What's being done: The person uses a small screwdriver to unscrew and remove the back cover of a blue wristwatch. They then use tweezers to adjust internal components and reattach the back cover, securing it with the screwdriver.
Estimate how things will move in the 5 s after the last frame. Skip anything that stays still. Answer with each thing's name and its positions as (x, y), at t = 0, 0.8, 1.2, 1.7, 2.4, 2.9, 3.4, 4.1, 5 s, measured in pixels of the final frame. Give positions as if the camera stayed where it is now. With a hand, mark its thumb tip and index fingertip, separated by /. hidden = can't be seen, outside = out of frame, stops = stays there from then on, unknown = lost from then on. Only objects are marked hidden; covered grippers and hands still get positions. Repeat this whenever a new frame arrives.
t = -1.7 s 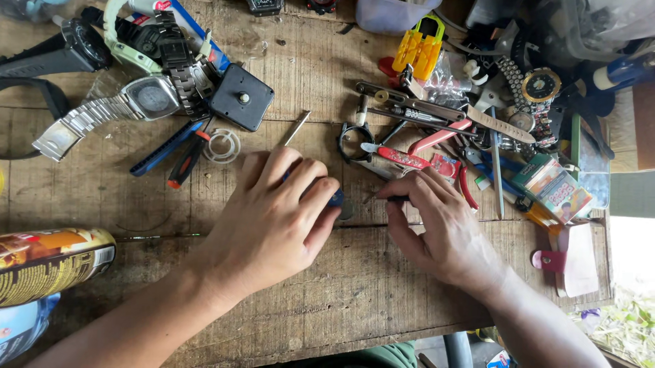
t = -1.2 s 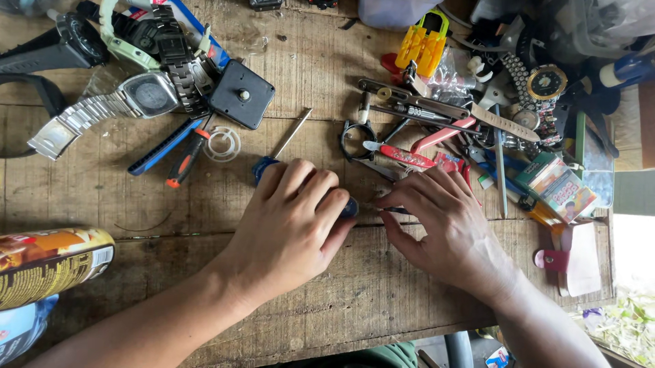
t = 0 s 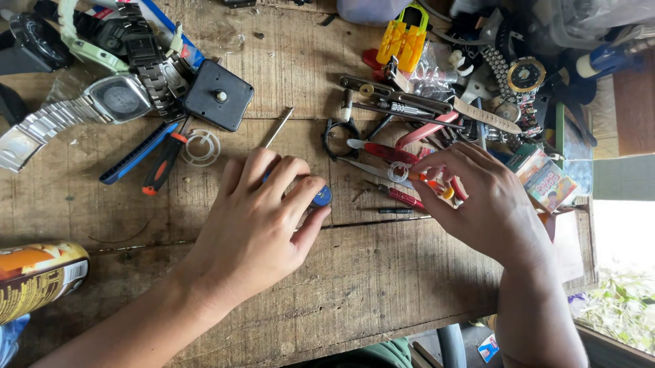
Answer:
small orange screwdriver: (434, 185) (434, 182) (373, 219) (372, 221) (333, 206) (333, 206) (335, 207) (333, 209) (374, 229)
small white plastic ring: (398, 172) (414, 177) stops
left hand: (326, 208)/(311, 192) (322, 207)/(307, 197) (321, 213)/(303, 203) (320, 210)/(302, 206) stops
right hand: (418, 179)/(420, 175) (421, 179)/(418, 156) (357, 220)/(346, 198) (356, 220)/(345, 204) (353, 219)/(348, 213) (352, 221)/(345, 207) (353, 225)/(347, 207) (348, 225)/(349, 218) (351, 223)/(347, 207)

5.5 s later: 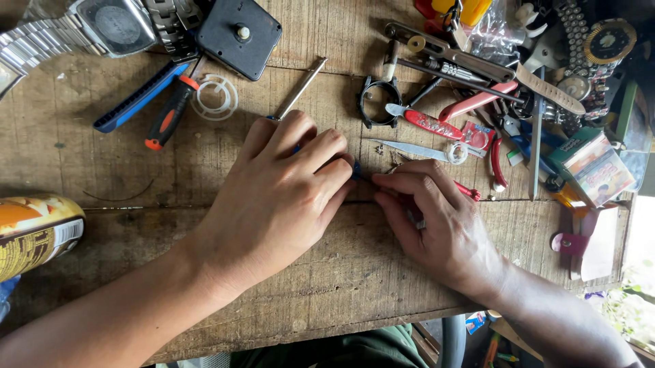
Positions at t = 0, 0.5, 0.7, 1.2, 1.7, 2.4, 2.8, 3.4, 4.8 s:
small orange screwdriver: (409, 205) (410, 206) (409, 206) (410, 196) (499, 168) (566, 157) stops
left hand: (347, 182)/(332, 180) (344, 173)/(330, 187) (336, 181)/(331, 183) (331, 186)/(334, 186) (359, 188)/(341, 175) (358, 182)/(351, 160) (359, 182)/(354, 160) (360, 184)/(354, 161) (363, 178)/(361, 154)
right hand: (383, 197)/(380, 178) (383, 199)/(383, 177) (382, 199)/(382, 178) (384, 199)/(385, 177) (446, 149)/(453, 141) outside outside outside (379, 167)/(379, 157)

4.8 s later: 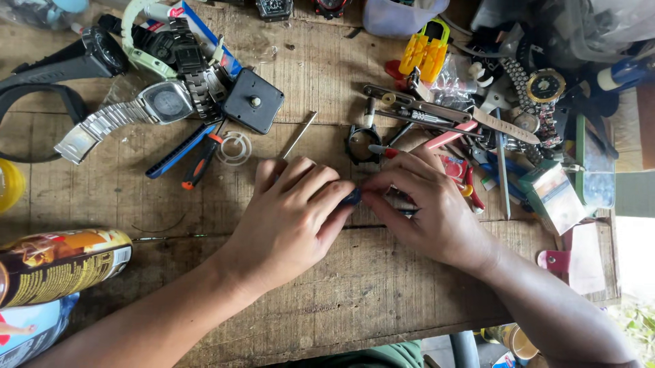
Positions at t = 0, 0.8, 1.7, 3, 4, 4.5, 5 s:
blue round watch dial: (352, 196) (360, 183) (367, 179) (369, 183) (354, 200) stops
left hand: (353, 207)/(350, 188) (342, 212)/(337, 183) (352, 202)/(344, 193) (349, 211)/(343, 201) (347, 208)/(350, 194) (346, 207)/(342, 192) (329, 176)/(330, 161)
right hand: (366, 198)/(366, 190) (371, 183)/(377, 184) (381, 177)/(387, 180) (383, 179)/(389, 183) (371, 200)/(373, 195) (358, 206)/(361, 184) (355, 206)/(362, 187)

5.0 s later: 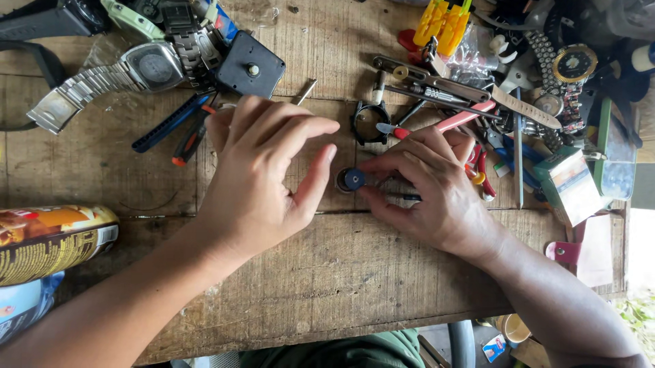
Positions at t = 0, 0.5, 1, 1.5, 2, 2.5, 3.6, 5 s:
left hand: (332, 155)/(334, 138) (318, 145)/(331, 140) (328, 155)/(334, 148) (332, 158)/(333, 154) (332, 158)/(333, 154) (333, 160)/(335, 155) (335, 203)/(333, 198) (319, 144)/(310, 134)
right hand: (359, 188)/(367, 167) (351, 191)/(357, 173) (354, 190)/(356, 170) (350, 195)/(355, 171) (346, 196)/(357, 176) (346, 195)/(356, 173) (383, 167)/(381, 160) (398, 163)/(405, 152)

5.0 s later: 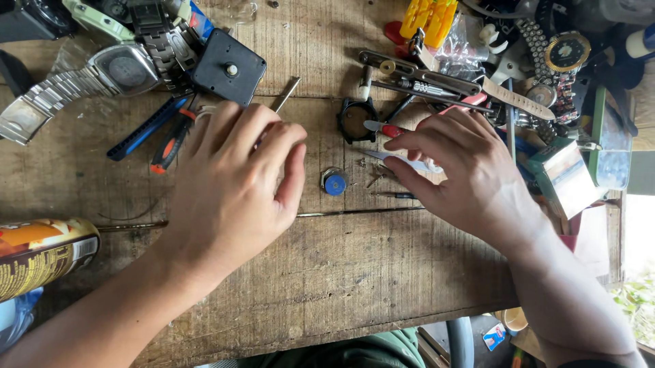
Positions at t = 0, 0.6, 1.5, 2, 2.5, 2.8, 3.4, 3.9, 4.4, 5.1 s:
metal tweezers: (403, 162) (418, 151) (385, 181) (387, 179) (388, 175) (386, 178) (390, 170) (386, 174) (387, 173) (377, 177)
left hand: (303, 144)/(293, 134) (331, 198)/(329, 171) (319, 171)/(326, 151) (320, 169)/(326, 149) (337, 196)/(328, 168) (340, 193)/(331, 171) (342, 186)/(336, 178) (335, 178)/(333, 172) stops
right hand: (387, 160)/(394, 149) (406, 145)/(415, 130) (386, 184)/(384, 178) (385, 184)/(381, 176) (384, 181)/(378, 173) (385, 179)/(380, 173) (385, 172)/(380, 168) (379, 178)/(377, 172) (380, 179)/(376, 173) (377, 178)/(372, 176)

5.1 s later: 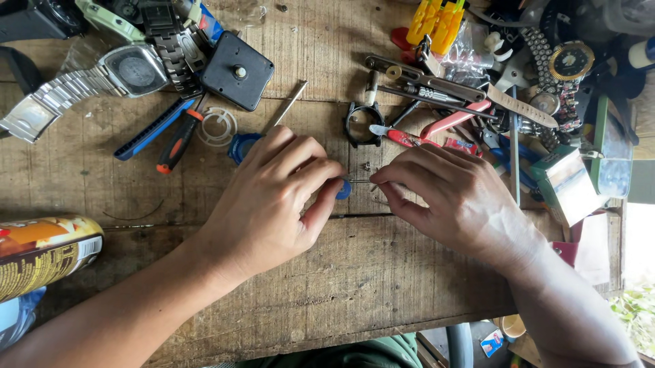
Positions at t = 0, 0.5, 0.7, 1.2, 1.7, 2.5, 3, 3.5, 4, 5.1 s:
left hand: (341, 182)/(337, 180) (341, 182)/(337, 177) (342, 182)/(338, 175) (342, 182)/(336, 177) (343, 182)/(337, 177) (353, 188)/(357, 172) (352, 183)/(347, 186) (350, 191)/(346, 176) (353, 182)/(347, 176) (349, 202)/(337, 176)
right hand: (382, 183)/(378, 181) (387, 179)/(384, 177) (382, 181)/(381, 179) (384, 180)/(382, 178) (390, 177)/(387, 175) (400, 168)/(397, 170) (392, 183)/(390, 179) (399, 176)/(399, 176) (395, 180)/(392, 177) (381, 192)/(384, 185)

